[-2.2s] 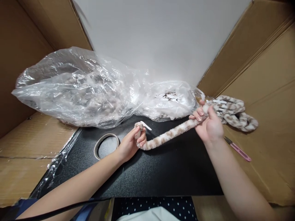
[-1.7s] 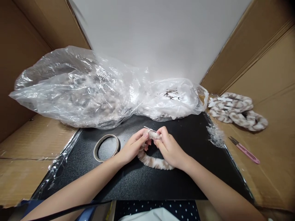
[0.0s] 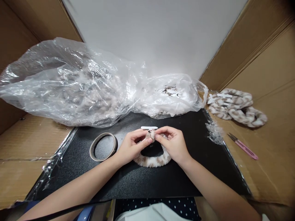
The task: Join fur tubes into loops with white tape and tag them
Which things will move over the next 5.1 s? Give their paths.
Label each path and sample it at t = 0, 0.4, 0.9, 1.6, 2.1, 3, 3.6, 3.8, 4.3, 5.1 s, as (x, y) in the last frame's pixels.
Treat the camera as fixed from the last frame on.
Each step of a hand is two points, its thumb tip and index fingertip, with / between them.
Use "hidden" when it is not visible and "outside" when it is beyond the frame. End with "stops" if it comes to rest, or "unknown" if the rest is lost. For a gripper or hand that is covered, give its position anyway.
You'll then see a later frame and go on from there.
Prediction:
spotted fur tube with white tag: (153, 161) (152, 162) (153, 163) (153, 162) (153, 161) (154, 164) (155, 163) (155, 163) (155, 163) (157, 166)
left hand: (154, 139)/(156, 139) (153, 141)/(154, 144) (153, 140)/(155, 140) (149, 135)/(147, 128) (147, 133)/(147, 134) (142, 127)/(142, 129) (139, 125)/(139, 127) (137, 123)/(138, 125) (136, 122)/(136, 126) (151, 138)/(152, 133)

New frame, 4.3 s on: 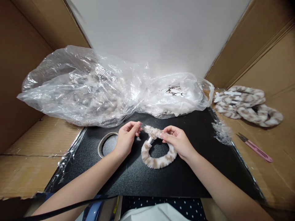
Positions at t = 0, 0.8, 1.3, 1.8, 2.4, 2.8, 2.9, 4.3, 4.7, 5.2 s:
spotted fur tube with white tag: (160, 163) (162, 166) (164, 159) (165, 159) (160, 159) (164, 159) stops
thin roll of white tape: (110, 145) (110, 145) (110, 145) (110, 145) (135, 138) (151, 126) (148, 124) (140, 120) (134, 137) (115, 135)
strip of white tape: hidden hidden hidden hidden hidden (161, 135) (162, 135) (143, 149) (153, 166) (182, 117)
left hand: (140, 122)/(141, 126) (155, 137)/(156, 133) (149, 129)/(146, 132) (148, 130)/(147, 126) (137, 148)/(133, 152) (151, 137)/(147, 140) (145, 135)/(142, 138) (142, 130)/(141, 132) (133, 133)/(125, 146) (124, 138)/(125, 132)
right hand: (158, 135)/(163, 134) (157, 138)/(162, 135) (161, 135)/(160, 137) (162, 135)/(161, 136) (152, 145)/(154, 141) (162, 137)/(167, 140) (163, 139)/(169, 142) (147, 133)/(157, 130) (153, 152)/(153, 156) (170, 136)/(177, 114)

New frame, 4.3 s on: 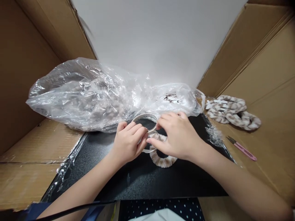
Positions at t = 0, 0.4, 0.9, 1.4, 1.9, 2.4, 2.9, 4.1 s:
spotted fur tube with white tag: (166, 162) (166, 162) (166, 162) (166, 161) (166, 162) (169, 170) (169, 171) (172, 165)
thin roll of white tape: (145, 124) (139, 139) (118, 140) stops
strip of white tape: (148, 150) (157, 166) (180, 122) (166, 119) (167, 120) (177, 119) (168, 119) (186, 148)
left hand: (145, 133)/(145, 136) (138, 136)/(130, 149) (126, 143)/(126, 136) (153, 136)/(151, 137) (159, 142)/(157, 137) (158, 143)/(159, 143) (161, 141)/(159, 149) (161, 139)/(159, 143)
right hand: (151, 136)/(160, 133) (156, 153)/(157, 157) (170, 139)/(176, 119) (162, 138)/(168, 119) (165, 136)/(170, 119) (165, 137)/(176, 119) (164, 140)/(174, 121) (185, 128)/(182, 136)

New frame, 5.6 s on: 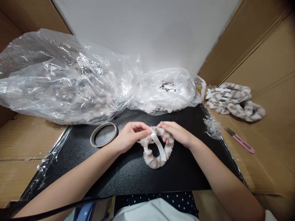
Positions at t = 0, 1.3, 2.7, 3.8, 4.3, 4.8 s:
spotted fur tube with white tag: (159, 161) (160, 166) (162, 173) (158, 167) (157, 164) (163, 163)
strip of white tape: (159, 145) (153, 130) (151, 130) (155, 148) (154, 145) (159, 133)
left hand: (153, 133)/(151, 133) (154, 135)/(155, 138) (159, 139)/(156, 140) (153, 139)/(152, 136) (155, 137)/(152, 136) (155, 143)/(162, 145)
right hand: (160, 123)/(158, 129) (155, 130)/(151, 129) (154, 136)/(159, 133) (158, 138)/(157, 140) (161, 135)/(161, 127) (157, 137)/(162, 128)

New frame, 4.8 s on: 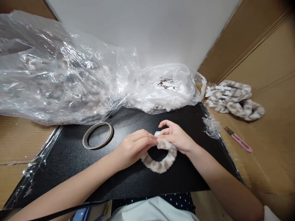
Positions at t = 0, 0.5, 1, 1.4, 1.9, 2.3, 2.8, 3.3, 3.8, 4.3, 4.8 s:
spotted fur tube with white tag: (162, 166) (162, 167) (161, 171) (161, 174) (160, 172) (159, 174) (156, 172) (156, 174) (157, 173) (158, 169) (158, 167)
strip of white tape: (158, 134) (158, 130) (157, 129) (156, 132) (155, 142) (155, 143) (153, 143) (152, 144) (154, 140) (154, 140) (154, 136)
left hand: (153, 145)/(160, 147) (154, 143)/(158, 144) (154, 140)/(156, 142) (155, 143)/(155, 146) (153, 141)/(148, 139) (154, 143)/(149, 138) (153, 139)/(147, 136) (152, 139)/(147, 135) (155, 143)/(148, 138) (154, 140)/(150, 138) (151, 142)/(151, 135)
right hand: (155, 138)/(160, 128) (156, 135)/(164, 125) (155, 137)/(164, 127) (154, 139)/(163, 127) (157, 143)/(160, 138) (159, 142)/(159, 140) (158, 141)/(157, 146) (157, 145)/(155, 143) (151, 148)/(152, 126) (155, 139)/(149, 137) (157, 135)/(152, 135)

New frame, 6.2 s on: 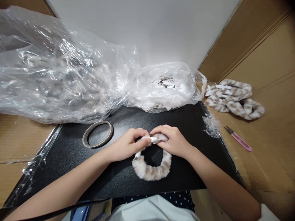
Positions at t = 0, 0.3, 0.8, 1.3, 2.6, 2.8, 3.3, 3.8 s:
spotted fur tube with white tag: (154, 173) (155, 174) (150, 168) (155, 155) (150, 171) stops
strip of white tape: (153, 140) (154, 140) (152, 139) (156, 134) (152, 131) stops
left hand: (152, 139)/(149, 147) (153, 140)/(149, 147) (151, 140)/(149, 148) (149, 136)/(147, 137) (156, 138)/(156, 128) (156, 138)/(156, 129) (153, 135)/(155, 126) (156, 137)/(154, 128)
right hand: (156, 141)/(151, 136) (152, 144)/(152, 137) (153, 143)/(150, 145) (157, 139)/(154, 140) (156, 133)/(156, 135) (156, 133)/(158, 136) (159, 131)/(159, 137) (156, 134)/(156, 136)

